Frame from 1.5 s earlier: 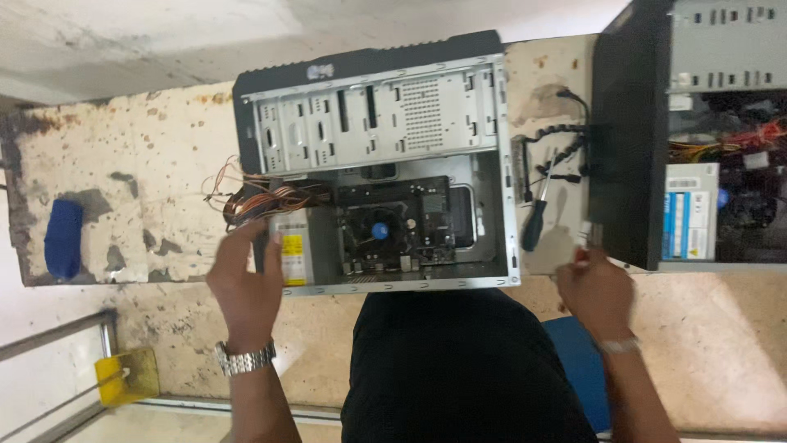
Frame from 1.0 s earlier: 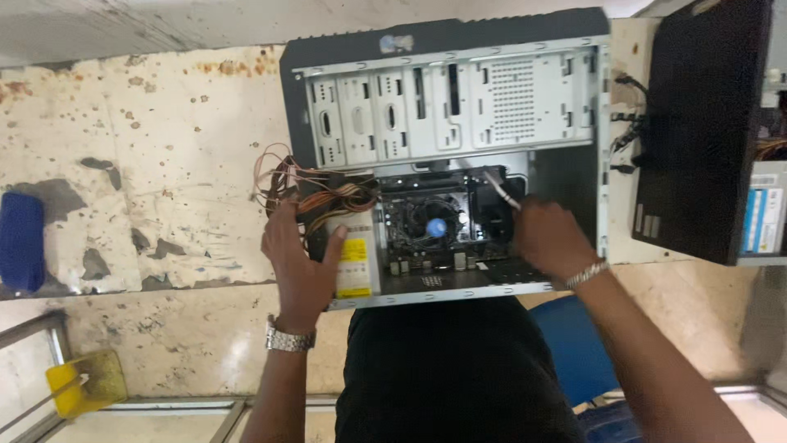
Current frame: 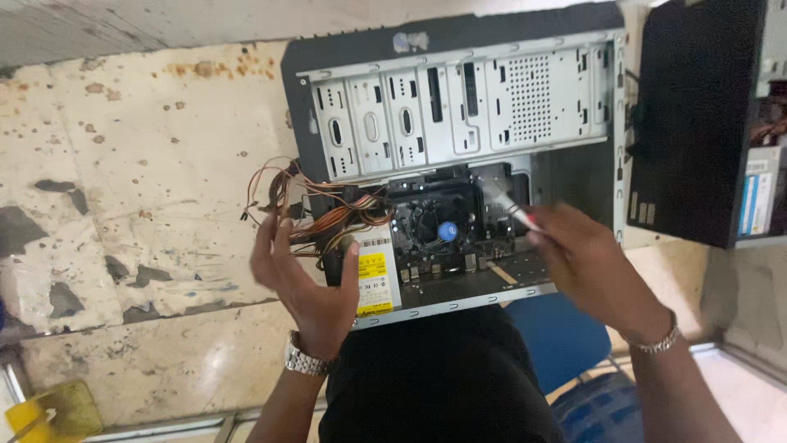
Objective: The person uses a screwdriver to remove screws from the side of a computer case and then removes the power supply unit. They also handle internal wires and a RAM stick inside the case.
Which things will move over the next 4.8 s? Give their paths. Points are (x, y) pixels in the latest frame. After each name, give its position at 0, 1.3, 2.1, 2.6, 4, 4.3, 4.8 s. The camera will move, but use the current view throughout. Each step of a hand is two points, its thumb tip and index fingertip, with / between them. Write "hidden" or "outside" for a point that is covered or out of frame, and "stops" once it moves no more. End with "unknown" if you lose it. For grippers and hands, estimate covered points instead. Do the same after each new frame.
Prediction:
small cleaning brush with red and white handle: (516, 210) (441, 239) (708, 158) (596, 188) (639, 211) hidden hidden
black-handled screwdriver: (704, 198) (704, 198) (704, 198) (704, 198) outside (606, 412) (464, 403)
bundle of multicolored power supply wires: (326, 215) (342, 189) (344, 196) stops
left hand: (353, 242)/(290, 223) (294, 185)/(318, 137) (300, 283)/(279, 260) (392, 292)/(319, 259) (428, 340)/(432, 239) (390, 328)/(418, 259) (420, 324)/(442, 301)
right hand: (535, 238)/(526, 216) (478, 268)/(469, 256) (686, 200)/(683, 187) (599, 196)/(605, 175) (755, 199)/(731, 196) (609, 344)/(583, 347) (450, 411)/(455, 379)

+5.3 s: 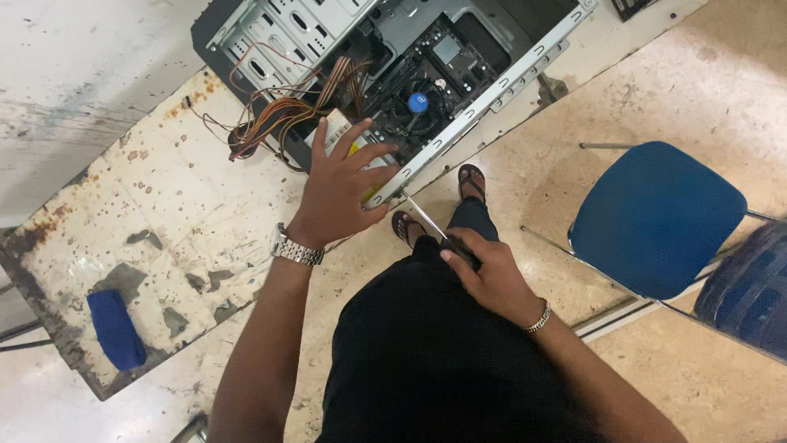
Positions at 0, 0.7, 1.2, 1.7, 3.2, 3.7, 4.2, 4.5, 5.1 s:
black-handled screwdriver: (448, 239) (449, 242) (447, 240) (445, 241) (444, 243) (444, 242) (453, 241) (474, 262) (429, 244)
left hand: (387, 204)/(399, 174) (387, 206)/(397, 176) (386, 206)/(397, 176) (388, 206)/(397, 175) (450, 227)/(448, 213) (442, 224)/(444, 207) (404, 190)/(409, 188) (393, 234)/(394, 236) (389, 232)/(384, 227)
right hand: (447, 250)/(442, 230) (449, 254)/(440, 238) (447, 255)/(441, 238) (448, 249)/(435, 241) (463, 263)/(455, 259) (460, 260)/(449, 260) (456, 265)/(470, 247) (487, 276)/(490, 262) (442, 256)/(439, 247)

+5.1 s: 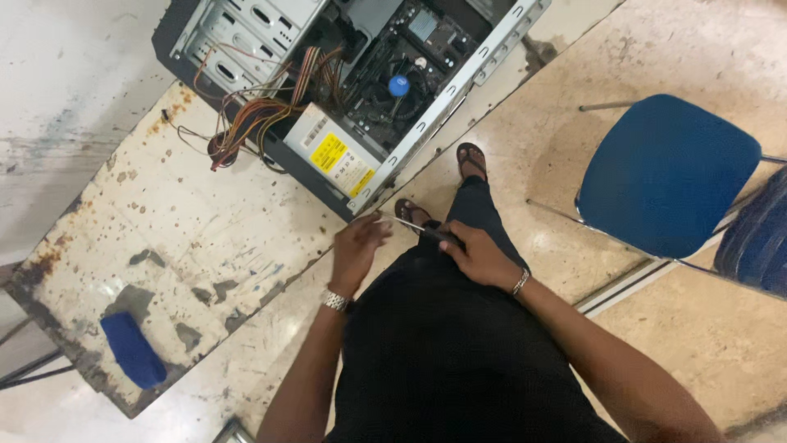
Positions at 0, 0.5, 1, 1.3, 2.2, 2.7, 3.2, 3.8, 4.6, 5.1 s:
black-handled screwdriver: (428, 231) (434, 224) (440, 215) (440, 216) (448, 208) (448, 211) (445, 217) (449, 220) (440, 212) (477, 230)
left hand: (385, 225)/(380, 221) (406, 208)/(410, 209) (421, 184)/(421, 182) (418, 187)/(418, 184) (450, 202)/(444, 203) (450, 212)/(443, 197) (451, 211)/(444, 198) (448, 211)/(442, 197) (400, 175)/(402, 176) (365, 222)/(367, 219)
right hand: (443, 243)/(438, 233) (450, 233)/(440, 232) (451, 224)/(443, 221) (451, 221)/(442, 219) (447, 216)/(448, 209) (460, 222)/(458, 228) (458, 222)/(456, 226) (455, 228)/(452, 235) (448, 229)/(457, 221) (494, 239)/(493, 227)

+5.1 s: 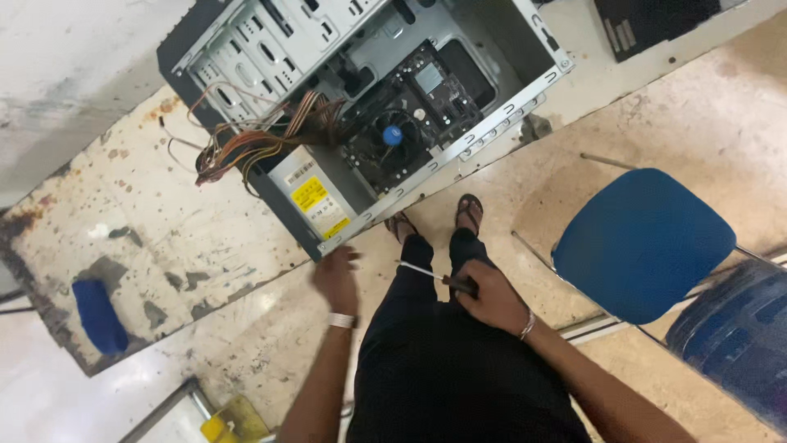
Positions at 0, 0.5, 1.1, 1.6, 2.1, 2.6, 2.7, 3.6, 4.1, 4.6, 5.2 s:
black-handled screwdriver: (444, 279) (426, 264) (388, 276) (383, 302) (373, 306) (374, 298) (374, 298) (362, 307) (370, 309) (369, 306) (368, 297)
left hand: (341, 249)/(344, 245) (278, 229)/(270, 226) (361, 258)/(357, 242) (352, 274)/(350, 253) (342, 267)/(343, 252) (341, 268)/(341, 251) (343, 267)/(343, 252) (361, 292)/(336, 282) (340, 271)/(338, 256) (337, 268)/(337, 256) (367, 291)/(364, 280)
right hand: (457, 291)/(459, 280) (438, 273)/(436, 265) (397, 291)/(398, 295) (388, 325)/(385, 321) (381, 321)/(374, 315) (385, 313)/(374, 314) (386, 313)/(374, 318) (367, 322)/(368, 305) (379, 328)/(372, 306) (378, 323)/(371, 302) (373, 320)/(374, 307)

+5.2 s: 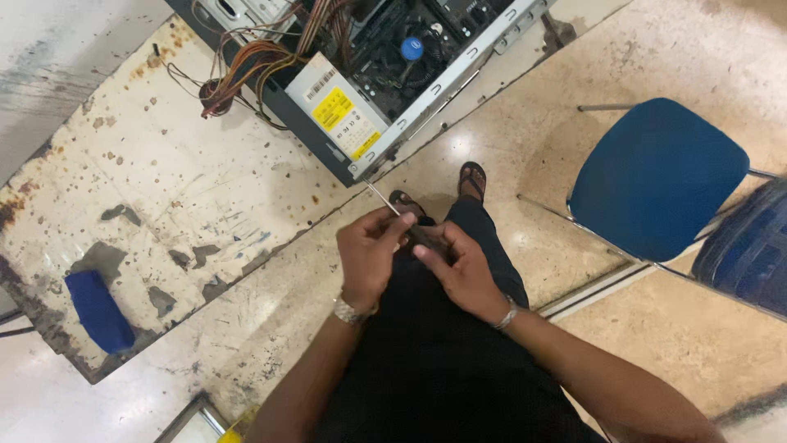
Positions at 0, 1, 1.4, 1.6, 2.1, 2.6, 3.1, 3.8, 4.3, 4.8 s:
black-handled screwdriver: (409, 226) (411, 238) (421, 238) (416, 237) (422, 229) (424, 230) (469, 250) (577, 18) outside outside
left hand: (409, 216)/(402, 209) (417, 232)/(414, 223) (422, 237)/(420, 225) (421, 236)/(420, 218) (421, 224)/(418, 197) (367, 182)/(372, 181) (362, 188)/(372, 182) (293, 166)/(295, 202) (339, 99)/(288, 85) (356, 117)/(323, 118)
right hand: (420, 248)/(415, 239) (431, 292)/(435, 265) (437, 281)/(439, 257) (432, 283)/(444, 254) (438, 267)/(436, 244) (440, 253)/(440, 254) (481, 277)/(494, 263) (589, 36)/(614, 10) outside (300, 83)/(302, 79)

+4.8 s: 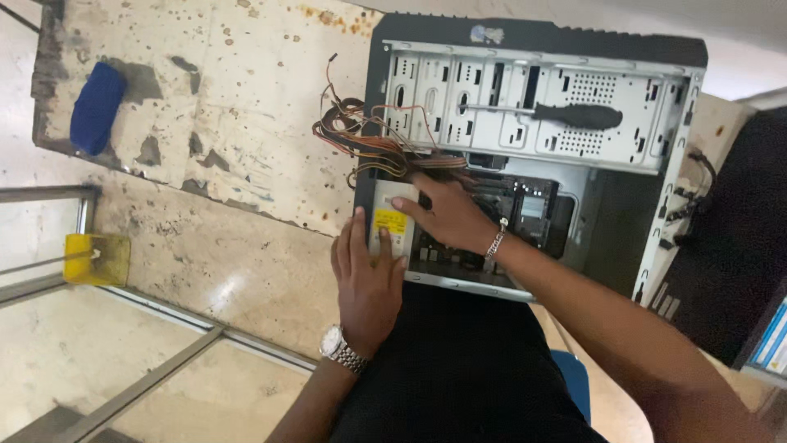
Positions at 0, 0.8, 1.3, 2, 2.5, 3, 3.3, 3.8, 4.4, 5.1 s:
black-handled screwdriver: (541, 113) (541, 113) (541, 113) (543, 136) (478, 349) (377, 315) (380, 307) (378, 306) (366, 308) (367, 305)
left hand: (405, 255)/(387, 232) (383, 273)/(358, 231) (388, 254)/(363, 223) (373, 279)/(371, 231) (351, 264)/(389, 236) (376, 290)/(381, 275) (380, 280)/(383, 267) (376, 282)/(378, 273) (380, 303)/(379, 300) (379, 308)/(378, 304)
right hand: (397, 202)/(403, 183) (409, 222)/(403, 176) (389, 247)/(403, 178) (544, 123)/(560, 124) (488, 367)/(477, 355) (376, 329)/(376, 318) (377, 321)/(378, 309) (378, 318)/(369, 314) (359, 337)/(366, 318) (358, 336)/(360, 328)

